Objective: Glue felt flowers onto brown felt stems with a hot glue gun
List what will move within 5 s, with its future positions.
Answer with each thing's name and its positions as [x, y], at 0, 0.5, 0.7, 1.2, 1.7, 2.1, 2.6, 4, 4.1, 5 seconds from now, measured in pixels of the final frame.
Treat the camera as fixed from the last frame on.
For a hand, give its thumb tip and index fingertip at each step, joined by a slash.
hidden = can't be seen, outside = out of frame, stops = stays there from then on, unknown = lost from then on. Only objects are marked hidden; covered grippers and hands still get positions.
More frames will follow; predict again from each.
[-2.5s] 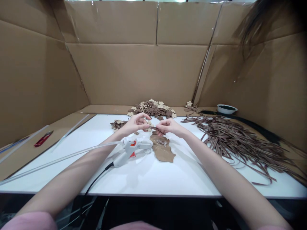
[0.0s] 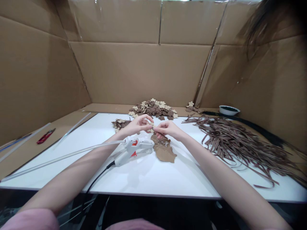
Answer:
right hand: [154, 129]/[156, 133] [156, 128]/[157, 134] [156, 129]/[157, 134] [156, 133]/[158, 135] [157, 128]/[157, 134] [157, 126]/[156, 134] [155, 132]/[156, 135] [151, 131]/[155, 134] [151, 131]/[155, 134] [154, 124]/[155, 124]

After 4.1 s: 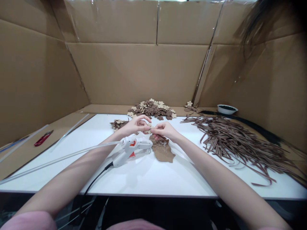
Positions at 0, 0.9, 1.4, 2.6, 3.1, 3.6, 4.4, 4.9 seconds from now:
left hand: [151, 128]/[151, 123] [151, 128]/[151, 122] [152, 128]/[152, 121] [150, 123]/[148, 115] [152, 126]/[151, 117] stops
right hand: [150, 131]/[153, 134] [152, 124]/[153, 125] [151, 132]/[152, 123] [152, 125]/[151, 120] [151, 130]/[152, 120] stops

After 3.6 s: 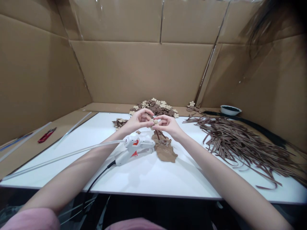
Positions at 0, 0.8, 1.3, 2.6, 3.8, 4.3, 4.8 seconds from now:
beige felt flower with brown stems: [155, 122] [155, 122] [155, 122] [156, 123] [155, 121] [158, 118] [162, 114]
left hand: [154, 124]/[153, 116] [155, 124]/[153, 116] [155, 124]/[153, 116] [155, 125]/[154, 118] [152, 118]/[152, 114] [144, 124]/[147, 121] unknown
right hand: [154, 129]/[154, 120] [154, 128]/[155, 120] [153, 128]/[155, 120] [154, 128]/[154, 122] [155, 126]/[154, 124] [158, 119]/[159, 119] [163, 115]/[163, 114]

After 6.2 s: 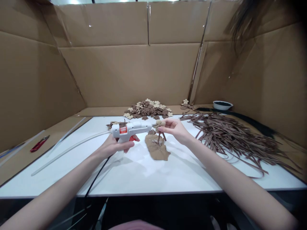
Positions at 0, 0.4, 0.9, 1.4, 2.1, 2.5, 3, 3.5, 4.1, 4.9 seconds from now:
left hand: [134, 143]/[136, 139] [135, 143]/[136, 141] [136, 143]/[135, 140] [136, 143]/[135, 141] [136, 144]/[134, 143] [136, 144]/[133, 145] [136, 144]/[132, 145] [136, 143]/[132, 145] [136, 143]/[131, 145] [137, 144]/[134, 144]

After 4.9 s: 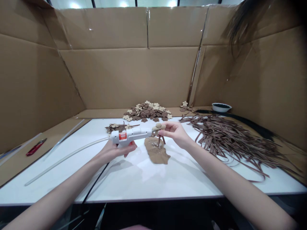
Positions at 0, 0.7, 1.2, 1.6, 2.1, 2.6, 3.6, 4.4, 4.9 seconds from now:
white hot glue gun: [126, 136] [125, 136] [125, 135] [126, 135] [126, 135] [124, 133] [123, 144] stops
beige felt flower with brown stems: [159, 128] [159, 127] [159, 127] [158, 128] [158, 129] [163, 125] [170, 124] stops
left hand: [136, 147]/[133, 148] [135, 146]/[134, 146] [135, 145]/[134, 145] [136, 146]/[135, 146] [135, 146]/[135, 146] [134, 144]/[133, 143] [128, 154]/[127, 152] [126, 157]/[128, 153] [115, 147]/[120, 143]
right hand: [159, 133]/[157, 128] [160, 132]/[158, 128] [159, 134]/[159, 131] [158, 135]/[159, 133] [158, 135]/[158, 134] [163, 130]/[163, 127] [169, 127]/[170, 126] stops

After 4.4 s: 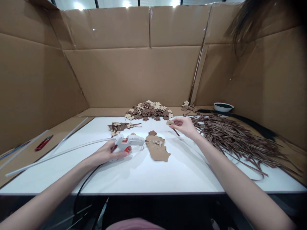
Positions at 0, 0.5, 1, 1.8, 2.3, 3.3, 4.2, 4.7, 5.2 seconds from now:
beige felt flower with brown stems: [170, 123] [169, 123] [169, 123] [168, 125] [165, 126] [153, 118] [152, 120] stops
small tan felt piece: [133, 134] [133, 134] [133, 134] [137, 133] [138, 132] [149, 119] hidden hidden hidden
left hand: [128, 154]/[130, 150] [117, 144]/[122, 140] unknown
right hand: [169, 126]/[171, 125] [169, 126]/[171, 126] [168, 127]/[169, 126] [167, 128]/[168, 127] [164, 129]/[165, 127] [151, 122]/[156, 117] [150, 125]/[156, 119] stops

